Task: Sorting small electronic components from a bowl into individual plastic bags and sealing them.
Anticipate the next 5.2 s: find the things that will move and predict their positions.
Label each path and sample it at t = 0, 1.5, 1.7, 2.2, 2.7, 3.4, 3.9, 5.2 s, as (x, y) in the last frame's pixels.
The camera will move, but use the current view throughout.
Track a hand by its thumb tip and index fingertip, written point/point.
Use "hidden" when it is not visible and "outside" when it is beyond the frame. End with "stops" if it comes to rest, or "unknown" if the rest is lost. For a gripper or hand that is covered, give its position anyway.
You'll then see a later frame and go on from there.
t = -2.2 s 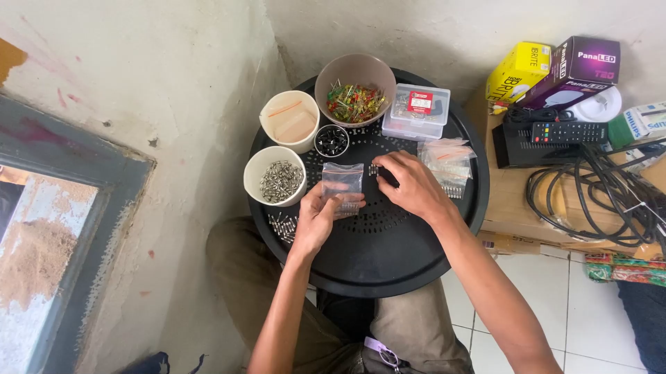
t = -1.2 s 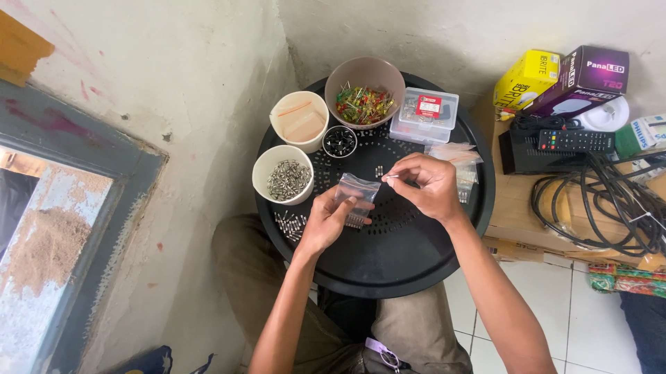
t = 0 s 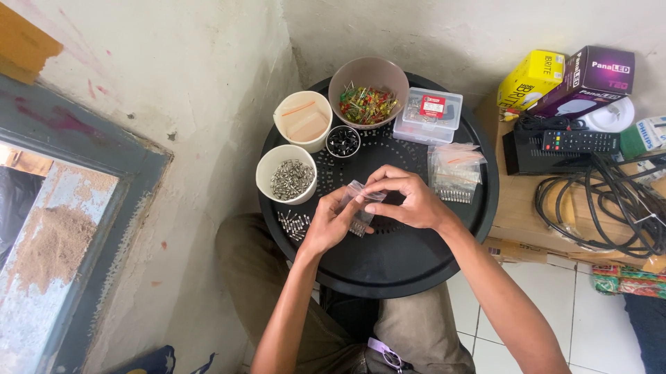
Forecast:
small clear zip bag of fuses: (363, 207) (365, 207) (367, 204) (370, 196) (371, 195) (372, 194) (372, 194) (369, 184)
left hand: (373, 199)/(377, 210) (357, 196)/(368, 210) (362, 207)/(372, 210) (364, 214)/(371, 201) (362, 210)/(365, 200) (366, 211)/(367, 200) (364, 210)/(367, 198) (359, 206)/(364, 201)
right hand: (367, 207)/(364, 197) (370, 200)/(370, 209) (372, 194)/(375, 206) (375, 204)/(373, 198) (373, 204)/(376, 197) (376, 204)/(380, 195) (375, 203)/(375, 198) (375, 192)/(384, 164)

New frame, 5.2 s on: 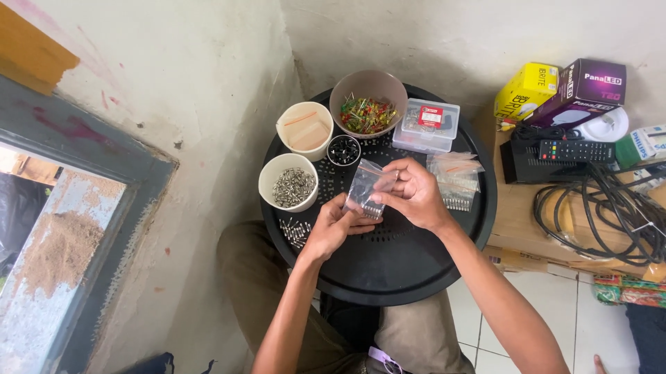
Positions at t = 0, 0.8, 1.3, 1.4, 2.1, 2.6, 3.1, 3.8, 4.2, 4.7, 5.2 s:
small clear zip bag of fuses: (369, 189) (367, 194) (365, 200) (364, 201) (354, 196) (356, 198) (356, 200) (364, 205) (366, 210) (364, 215) (363, 217)
small glass fuse: hidden hidden hidden hidden (385, 180) (385, 181) (397, 183) (403, 178) (384, 191) (373, 200) hidden
left hand: (359, 211)/(365, 207) (362, 213)/(368, 199) (364, 208)/(373, 202) (361, 205)/(371, 203) (350, 199)/(366, 199) (350, 200)/(366, 201) (350, 201)/(366, 202) (358, 206)/(371, 210) (367, 209)/(373, 210) (372, 211)/(374, 214) (376, 206)/(375, 216)
right hand: (375, 197)/(384, 170) (376, 196)/(377, 176) (373, 196)/(370, 178) (371, 197)/(368, 173) (385, 187)/(379, 169) (387, 184)/(383, 171) (394, 187)/(394, 175) (405, 182)/(407, 176) (386, 194)/(383, 192) (379, 201)/(376, 197) (373, 207)/(369, 206)

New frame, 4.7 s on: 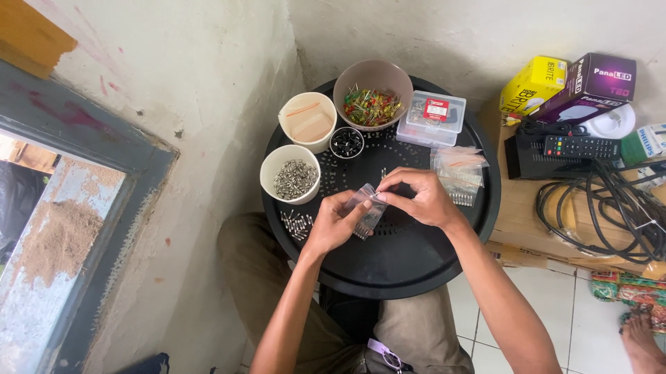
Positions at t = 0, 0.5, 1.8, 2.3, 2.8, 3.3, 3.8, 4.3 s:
small clear zip bag of fuses: (366, 210) (365, 211) (371, 210) (375, 198) (377, 195) stops
left hand: (374, 206)/(376, 209) (378, 201)/(378, 210) (369, 198)/(383, 202) (367, 216)/(375, 201) (367, 214)/(375, 202) (358, 206)/(374, 204) (357, 205)/(372, 203) (369, 215)/(374, 203)
right hand: (382, 195)/(378, 192) (375, 201)/(372, 200) (371, 202)/(369, 200) (376, 194)/(372, 189) (379, 187)/(379, 186) (378, 195)/(379, 184) (375, 196)/(376, 172) (374, 207)/(377, 155)

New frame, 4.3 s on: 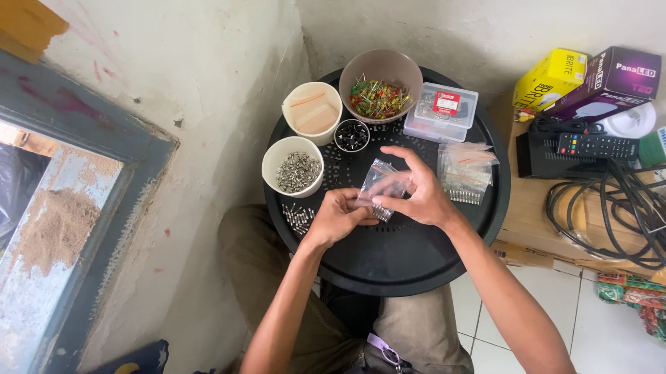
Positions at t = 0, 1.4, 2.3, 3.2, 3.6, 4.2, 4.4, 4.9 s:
small clear zip bag of fuses: (381, 189) (381, 185) (380, 186) (376, 198) (373, 196) (357, 183) stops
left hand: (371, 211)/(376, 198) (366, 191)/(373, 200) (377, 215)/(378, 198) (371, 196)/(378, 213) (368, 193)/(388, 203) (350, 182)/(370, 184) stops
right hand: (376, 203)/(381, 149) (381, 195)/(380, 149) (387, 176)/(391, 170) (375, 191)/(379, 187) (383, 176)/(379, 176) (394, 174)/(390, 159) (389, 174)/(387, 161) (387, 175)/(382, 161)

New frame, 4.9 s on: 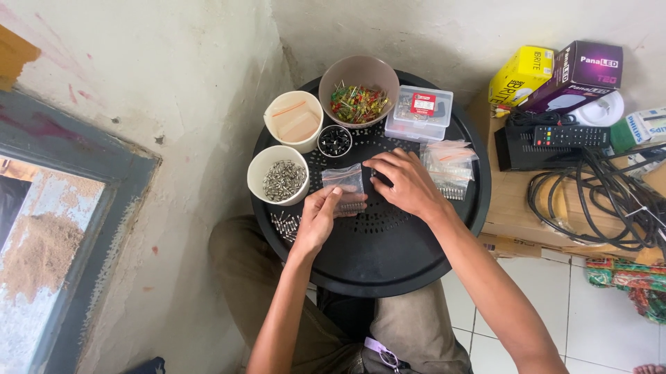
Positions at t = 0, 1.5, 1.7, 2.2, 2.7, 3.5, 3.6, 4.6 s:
small clear zip bag of fuses: (343, 188) (345, 190) (345, 192) (352, 200) (351, 200) (359, 206) (359, 206) (355, 212)
small glass fuse: (374, 172) (372, 172) (381, 163) (395, 169) (393, 172) (368, 179) (365, 184) hidden
left hand: (338, 188)/(356, 190) (337, 190)/(357, 190) (338, 190)/(355, 194) (352, 194)/(362, 203) (346, 194)/(356, 200) (359, 202)/(366, 209) stops
right hand: (373, 178)/(367, 165) (370, 176)/(363, 163) (379, 167)/(377, 154) (397, 173)/(395, 162) (400, 171)/(398, 166) (371, 185)/(367, 178) (369, 188)/(366, 182) (358, 210)/(356, 197)

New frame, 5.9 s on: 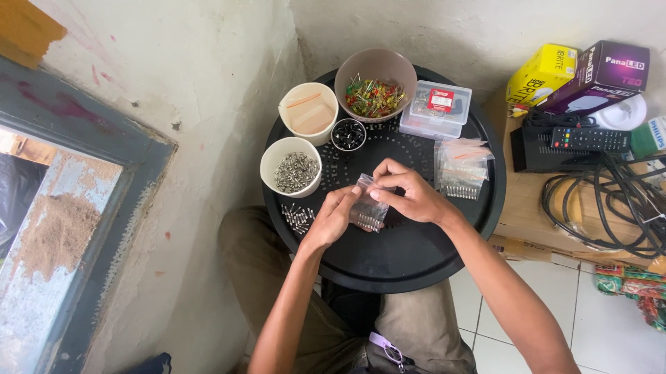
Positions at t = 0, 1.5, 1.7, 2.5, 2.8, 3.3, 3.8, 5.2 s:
small clear zip bag of fuses: (369, 204) (374, 188) (378, 189) (370, 190) (371, 190) (372, 190) (371, 189) (379, 182)
left hand: (365, 189)/(382, 206) (366, 212)/(373, 196) (371, 214)/(373, 198) (367, 206)/(367, 199) (366, 206)/(368, 198) (370, 208)/(370, 200) (367, 204)/(368, 196) (376, 206)/(373, 197)
right hand: (373, 194)/(374, 201) (380, 202)/(372, 182) (379, 207)/(373, 182) (376, 213)/(368, 186) (374, 211)/(368, 185) (374, 210)/(368, 182) (375, 209)/(369, 180) (380, 186)/(382, 177)

